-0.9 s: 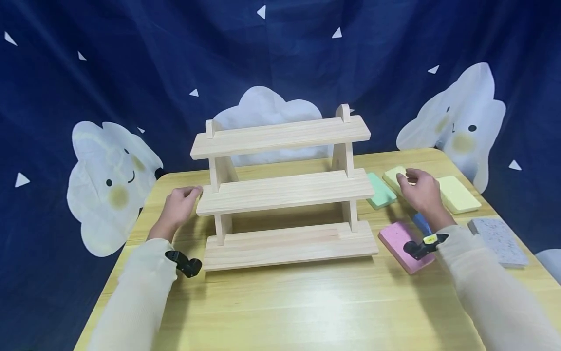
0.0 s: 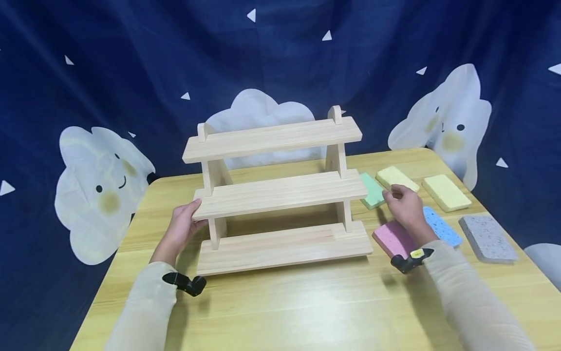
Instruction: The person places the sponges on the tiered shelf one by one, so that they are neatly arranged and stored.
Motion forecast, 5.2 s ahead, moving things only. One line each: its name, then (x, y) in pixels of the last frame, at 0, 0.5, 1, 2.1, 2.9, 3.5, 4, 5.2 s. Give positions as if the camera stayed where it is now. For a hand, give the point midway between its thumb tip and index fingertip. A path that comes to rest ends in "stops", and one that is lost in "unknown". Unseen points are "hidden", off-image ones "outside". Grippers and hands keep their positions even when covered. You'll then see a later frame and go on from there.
green sponge: (372, 191) (372, 191) (371, 188) (374, 185) (377, 180) (379, 172) (386, 161) (391, 133)
right hand: (390, 188) (383, 191) (373, 199) (379, 193) (387, 185) (389, 177) (395, 171) (402, 137)

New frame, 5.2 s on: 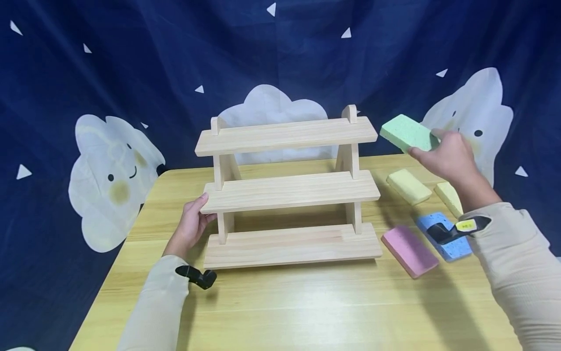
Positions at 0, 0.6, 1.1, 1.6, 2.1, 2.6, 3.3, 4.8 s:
green sponge: (408, 136) (400, 121) (382, 116) (350, 120) (316, 125) (287, 128) (256, 131) (246, 134)
right hand: (420, 140) (412, 128) (393, 121) (363, 122) (328, 128) (298, 129) (266, 127) (255, 126)

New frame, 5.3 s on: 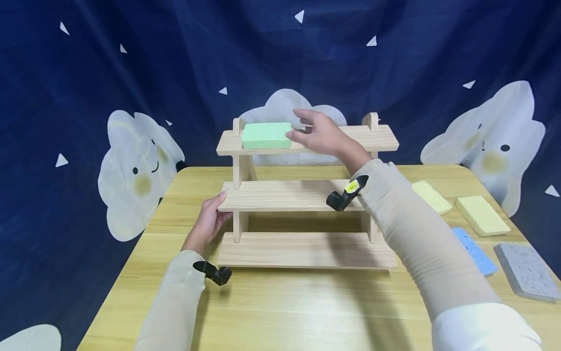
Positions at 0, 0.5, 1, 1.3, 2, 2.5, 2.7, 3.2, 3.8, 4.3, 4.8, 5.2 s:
right hand: (289, 121) (304, 123) (326, 127) (342, 124) (375, 122) (401, 125) (408, 130) (427, 147) (441, 174) (445, 188) (443, 197) (439, 202)

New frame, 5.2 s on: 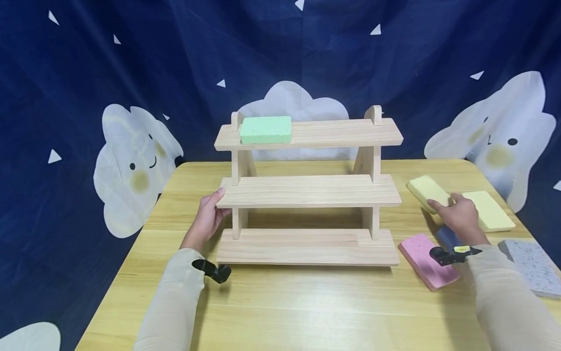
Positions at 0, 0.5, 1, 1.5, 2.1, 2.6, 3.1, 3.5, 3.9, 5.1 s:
yellow sponge: (430, 193) (430, 192) (431, 192) (433, 192) (438, 173) (448, 151) (448, 131) (430, 123) (393, 124) (343, 127)
right hand: (443, 198) (438, 210) (437, 210) (443, 205) (458, 187) (465, 157) (468, 140) (451, 132) (411, 126) (359, 120)

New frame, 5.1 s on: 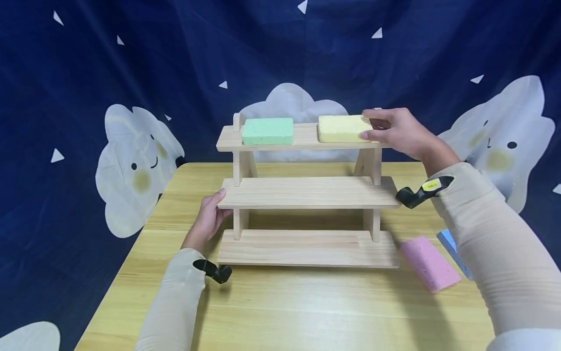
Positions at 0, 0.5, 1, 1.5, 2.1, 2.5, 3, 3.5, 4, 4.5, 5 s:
right hand: (361, 122) (362, 119) (375, 118) (405, 129) (434, 171) (445, 207) (448, 246) (444, 264) (434, 265) (435, 265) (440, 263)

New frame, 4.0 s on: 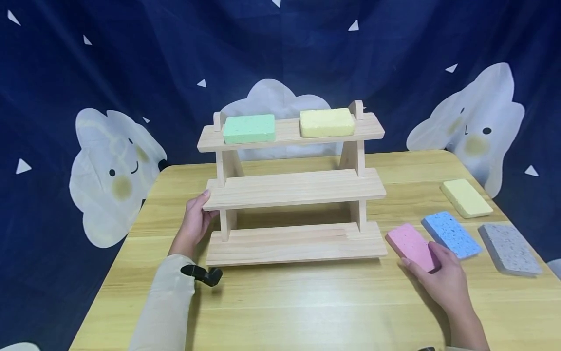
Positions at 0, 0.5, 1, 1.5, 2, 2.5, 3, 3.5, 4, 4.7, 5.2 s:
pink sponge: (413, 249) (413, 248) (415, 247) (424, 233) (416, 209) (372, 191) (333, 185) (299, 183) (276, 183) (250, 187) (247, 187)
right hand: (419, 252) (420, 252) (425, 249) (435, 237) (423, 212) (378, 193) (339, 186) (303, 182) (279, 181) (254, 184) (250, 185)

